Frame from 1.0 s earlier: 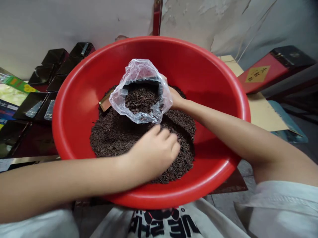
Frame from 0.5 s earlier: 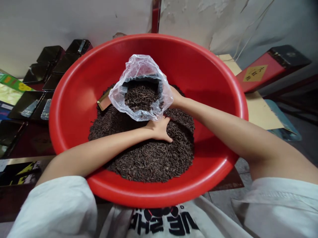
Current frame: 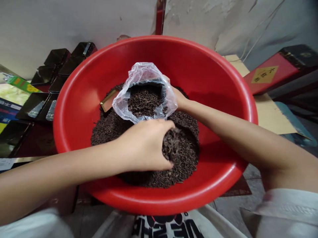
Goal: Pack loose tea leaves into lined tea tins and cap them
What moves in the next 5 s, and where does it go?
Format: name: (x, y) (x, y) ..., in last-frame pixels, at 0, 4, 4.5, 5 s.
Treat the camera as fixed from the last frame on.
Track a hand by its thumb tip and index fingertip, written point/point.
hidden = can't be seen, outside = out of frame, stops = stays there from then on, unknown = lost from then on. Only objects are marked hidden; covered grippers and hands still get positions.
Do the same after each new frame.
red rectangular tea tin: (146, 104) (147, 98) (148, 96) (149, 94)
clear plastic liner bag: (145, 91) (148, 85) (150, 81) (153, 77)
handful of dark tea leaves: (171, 144) (167, 148) (163, 74) hidden
left hand: (168, 153)/(171, 135) (168, 167)/(169, 148) (162, 95)/(162, 80) (156, 44)/(150, 27)
right hand: (155, 102)/(156, 77) (153, 110)/(154, 79) unknown

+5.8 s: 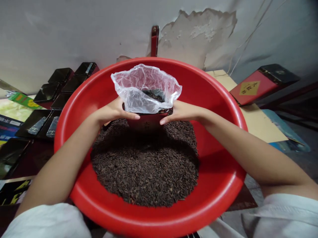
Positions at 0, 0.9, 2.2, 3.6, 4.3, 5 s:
red rectangular tea tin: (148, 118) (151, 128) (151, 128) (151, 128) (147, 122) (145, 123)
clear plastic liner bag: (147, 89) (152, 106) (152, 112) (148, 114) (145, 117) (143, 106)
black and gold tin lid: (110, 115) (110, 115) (110, 115) (110, 115) (110, 115) (114, 106)
left hand: (141, 117)/(142, 93) (150, 120)/(149, 100) (147, 123)/(152, 112) (153, 144)/(159, 117) (147, 126)/(147, 106) (120, 108)/(118, 106)
right hand: (160, 126)/(151, 98) (154, 108)/(160, 103) (150, 101)/(156, 102) (156, 104)/(157, 110) (152, 136)/(143, 106) (145, 125)/(145, 98)

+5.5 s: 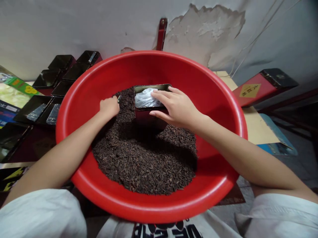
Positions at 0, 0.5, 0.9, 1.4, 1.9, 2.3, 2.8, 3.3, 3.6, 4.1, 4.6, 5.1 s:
clear plastic liner bag: (148, 98) (152, 96) (156, 100) hidden hidden hidden hidden hidden hidden hidden hidden hidden
black and gold tin lid: (117, 99) (121, 44) (139, 80) (155, 84) (156, 94) (154, 97) (153, 100) (150, 101) (151, 103) (151, 105) (153, 115) (151, 111)
left hand: (118, 103)/(116, 102) (120, 71)/(122, 64) (133, 80)/(141, 77) (150, 101)/(136, 89) (142, 95)/(137, 82) (143, 97)/(135, 82) (145, 105)/(133, 88) (140, 110)/(128, 93) (139, 113)/(131, 98) (135, 88)/(141, 96) (139, 93)/(143, 102) (145, 104)/(147, 87)
right hand: (150, 110)/(148, 95) (160, 96)/(162, 74) (156, 99)/(164, 64) (160, 103)/(162, 72) (169, 89)/(158, 82) (165, 90)/(161, 79) (159, 104)/(160, 91) (157, 112)/(161, 84) (158, 115)/(162, 85) (163, 87)/(162, 94) (160, 95)/(157, 100) (161, 136)/(158, 88)

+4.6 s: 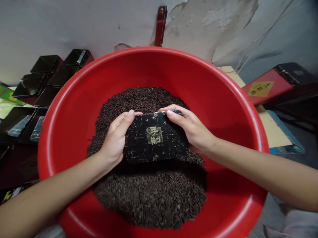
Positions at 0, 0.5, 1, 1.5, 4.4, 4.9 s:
red rectangular tea tin: (155, 138) (143, 133) (139, 128) (252, 124) (246, 106) (248, 104)
black and gold tin lid: (155, 136) (160, 135) hidden hidden outside outside
left hand: (136, 108)/(141, 115) (144, 123)/(147, 100) unknown
right hand: (163, 110)/(159, 112) (166, 159)/(160, 97) (200, 191)/(194, 144) outside unknown

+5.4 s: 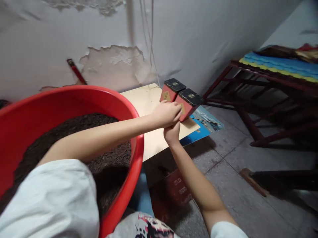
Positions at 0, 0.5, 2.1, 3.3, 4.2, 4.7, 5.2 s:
red rectangular tea tin: hidden hidden hidden (55, 140) (37, 150) (47, 142) (44, 145)
clear plastic liner bag: hidden hidden outside (61, 136) (48, 139) (40, 142) (45, 152)
left hand: (179, 112)/(177, 110) outside unknown
right hand: (163, 117)/(161, 109) (3, 205)/(3, 209) outside (81, 133)/(84, 124) (66, 143)/(67, 133) (70, 132)/(70, 129) (66, 134)/(71, 129)

